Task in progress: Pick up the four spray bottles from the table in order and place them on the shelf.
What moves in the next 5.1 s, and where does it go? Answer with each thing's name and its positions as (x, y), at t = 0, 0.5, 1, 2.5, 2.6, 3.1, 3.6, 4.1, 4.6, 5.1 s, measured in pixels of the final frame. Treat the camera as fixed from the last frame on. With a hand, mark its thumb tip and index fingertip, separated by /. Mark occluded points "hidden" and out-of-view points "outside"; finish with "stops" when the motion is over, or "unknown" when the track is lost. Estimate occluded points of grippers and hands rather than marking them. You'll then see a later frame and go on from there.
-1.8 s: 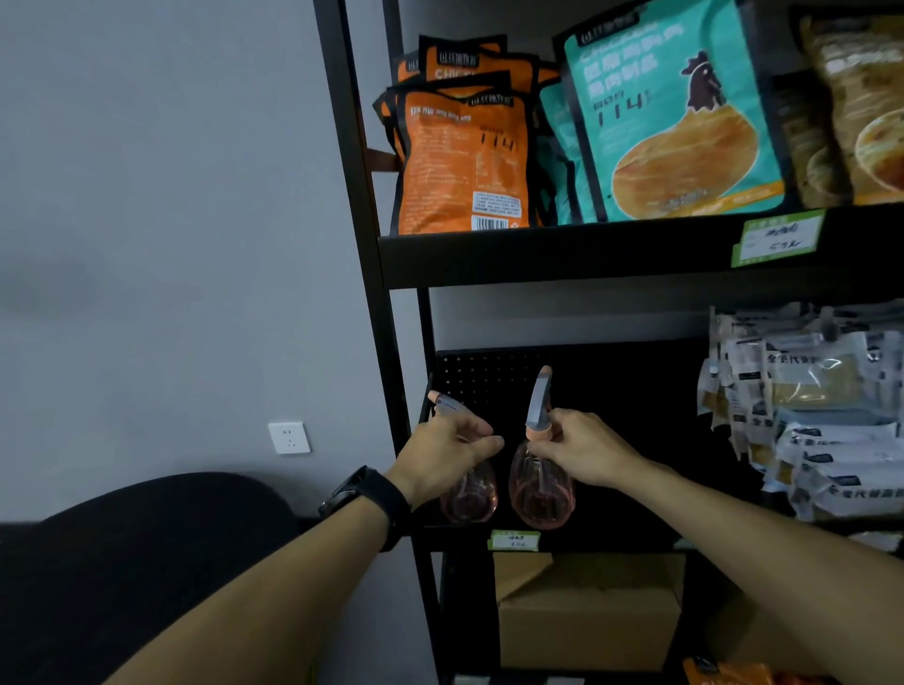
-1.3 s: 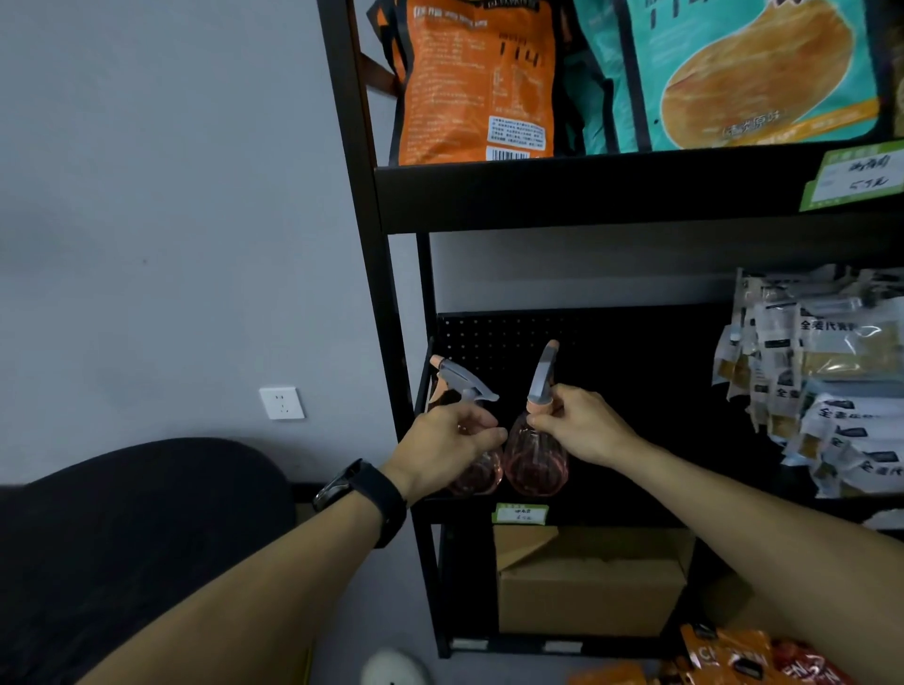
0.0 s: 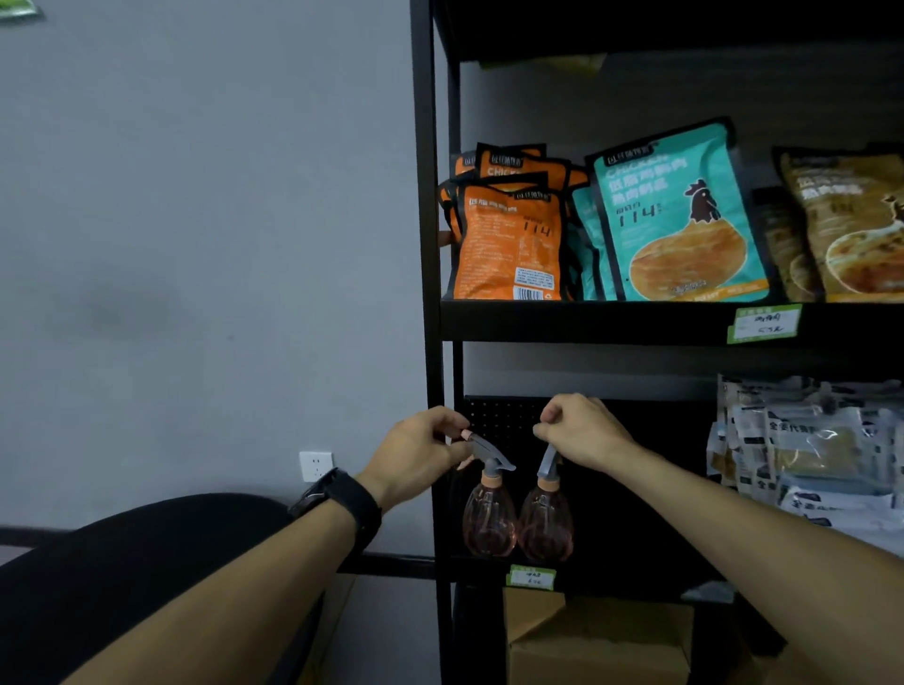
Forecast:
left hand: (470, 439)/(468, 422) (373, 439)/(372, 419) (143, 509)/(141, 481) outside outside outside outside outside outside outside
right hand: (538, 423)/(543, 427) (446, 414)/(449, 422) (247, 480)/(255, 469) outside outside outside outside outside outside outside

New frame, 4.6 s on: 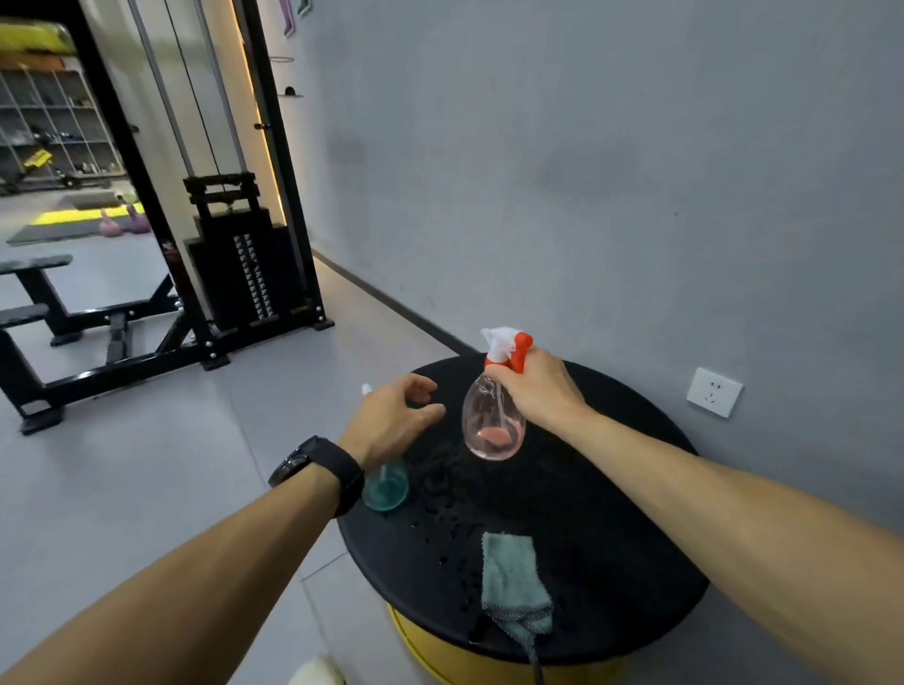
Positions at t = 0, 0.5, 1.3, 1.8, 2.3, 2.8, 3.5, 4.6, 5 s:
clear spray bottle with white and orange head: (494, 404) (602, 383) outside outside hidden outside outside outside outside
left hand: (443, 405)/(435, 387) (536, 339)/(519, 325) (903, 338)/(858, 310) outside unknown
right hand: (487, 361)/(495, 351) (586, 313)/(580, 298) outside outside unknown

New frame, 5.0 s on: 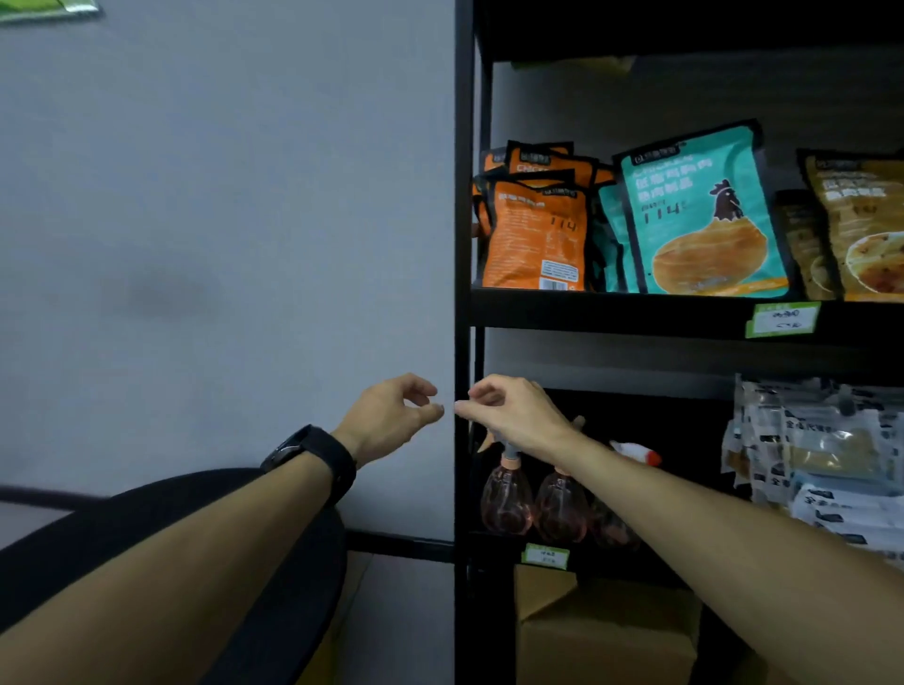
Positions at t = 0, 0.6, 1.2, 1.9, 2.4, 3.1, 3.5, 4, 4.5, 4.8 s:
green spray bottle with white head: hidden outside outside outside outside outside (4, 502) (222, 449) (407, 418) (529, 417)
left hand: (442, 402)/(436, 391) (70, 488)/(65, 475) outside outside outside outside outside (182, 419)/(183, 399) (376, 386)/(374, 370) (490, 386)/(485, 369)
right hand: (453, 403)/(465, 393) (91, 477)/(127, 462) outside outside outside outside outside/(21, 457) (198, 404)/(228, 409) (379, 375)/(401, 378) (499, 372)/(513, 376)

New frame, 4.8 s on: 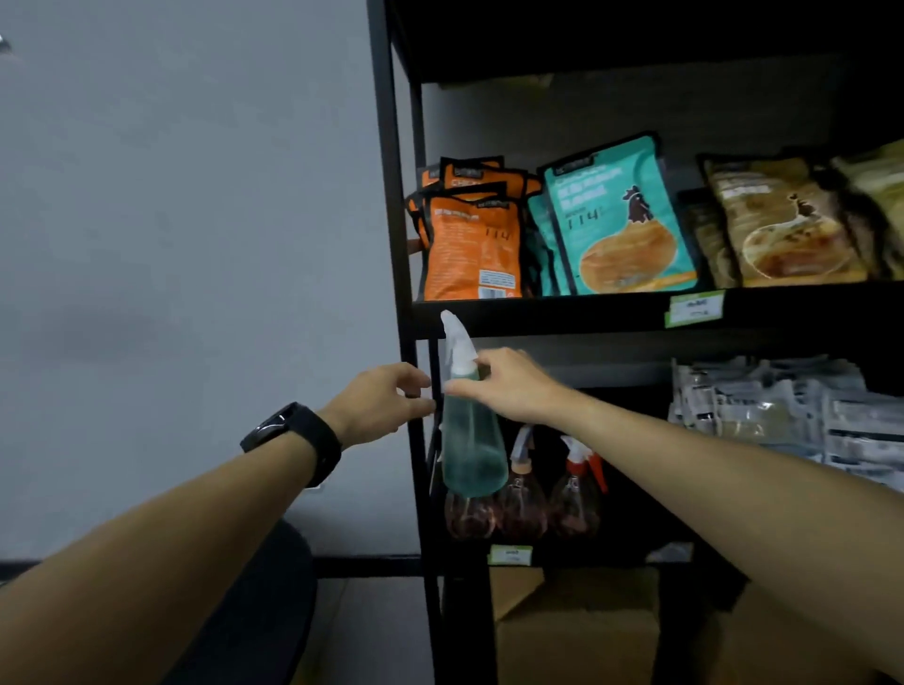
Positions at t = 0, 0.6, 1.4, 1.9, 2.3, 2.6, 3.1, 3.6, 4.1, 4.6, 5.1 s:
green spray bottle with white head: (472, 424) (670, 427) (678, 450) (629, 466) (626, 472) (630, 474) (629, 474) (606, 460) stops
left hand: (435, 397)/(431, 381) (572, 415)/(566, 400) (602, 413)/(598, 400) (568, 406)/(566, 396) (562, 411)/(559, 402) (561, 412)/(559, 405) (553, 406)/(553, 399) (521, 414)/(518, 407) (466, 431)/(461, 425) (451, 464)/(448, 457) (444, 472)/(444, 466)
right hand: (442, 383)/(457, 384) (638, 389)/(643, 395) (649, 425)/(650, 422) (613, 452)/(620, 453) (611, 457)/(617, 457) (618, 462)/(620, 459) (614, 467)/(620, 457) (650, 458)/(657, 411) (572, 425)/(571, 385) (507, 445)/(500, 416) (471, 445)/(471, 420)

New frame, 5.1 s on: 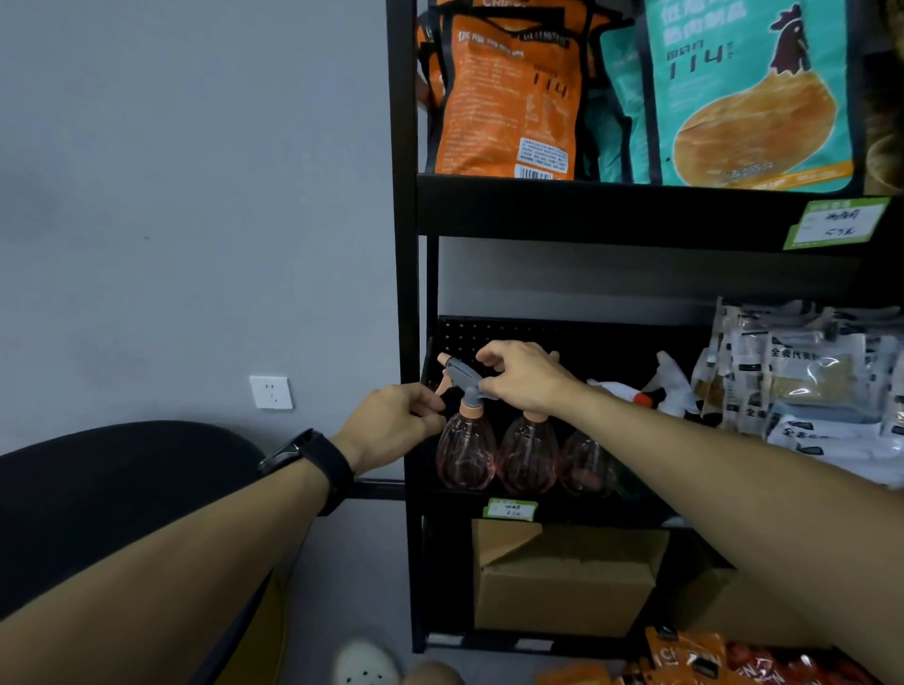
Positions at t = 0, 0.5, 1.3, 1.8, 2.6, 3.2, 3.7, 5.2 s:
left hand: (441, 417)/(441, 408) (439, 414)/(441, 407) (439, 413)/(438, 411) (433, 411)/(437, 409) (434, 413)/(439, 411) (434, 413)/(437, 410) (467, 392)/(460, 377) (477, 387)/(476, 392)
right hand: (478, 384)/(478, 352) (475, 387)/(464, 357) (480, 392)/(464, 381) (482, 382)/(475, 387) (460, 378)/(458, 399) (465, 387)/(457, 388) (485, 357)/(486, 358) (533, 388)/(533, 379)

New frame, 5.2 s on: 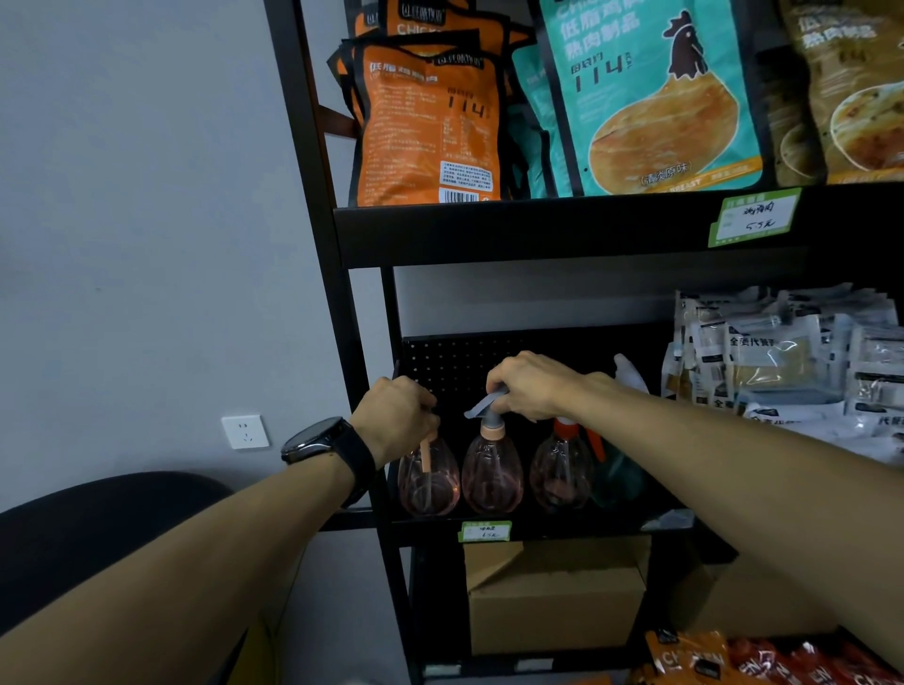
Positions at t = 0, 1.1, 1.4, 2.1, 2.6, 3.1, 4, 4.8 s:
left hand: (432, 411)/(434, 416) (437, 409)/(435, 404) (431, 408)/(430, 412) (430, 411)/(427, 403) (426, 418)/(422, 410) (482, 383)/(479, 361) (487, 409)/(482, 411) (489, 407)/(486, 421)
right hand: (490, 406)/(491, 396) (478, 406)/(489, 415) (478, 408)/(483, 417) (466, 409)/(476, 420) (466, 385)/(483, 417) (572, 341)/(586, 353) (565, 392)/(574, 408) (552, 395)/(554, 406)

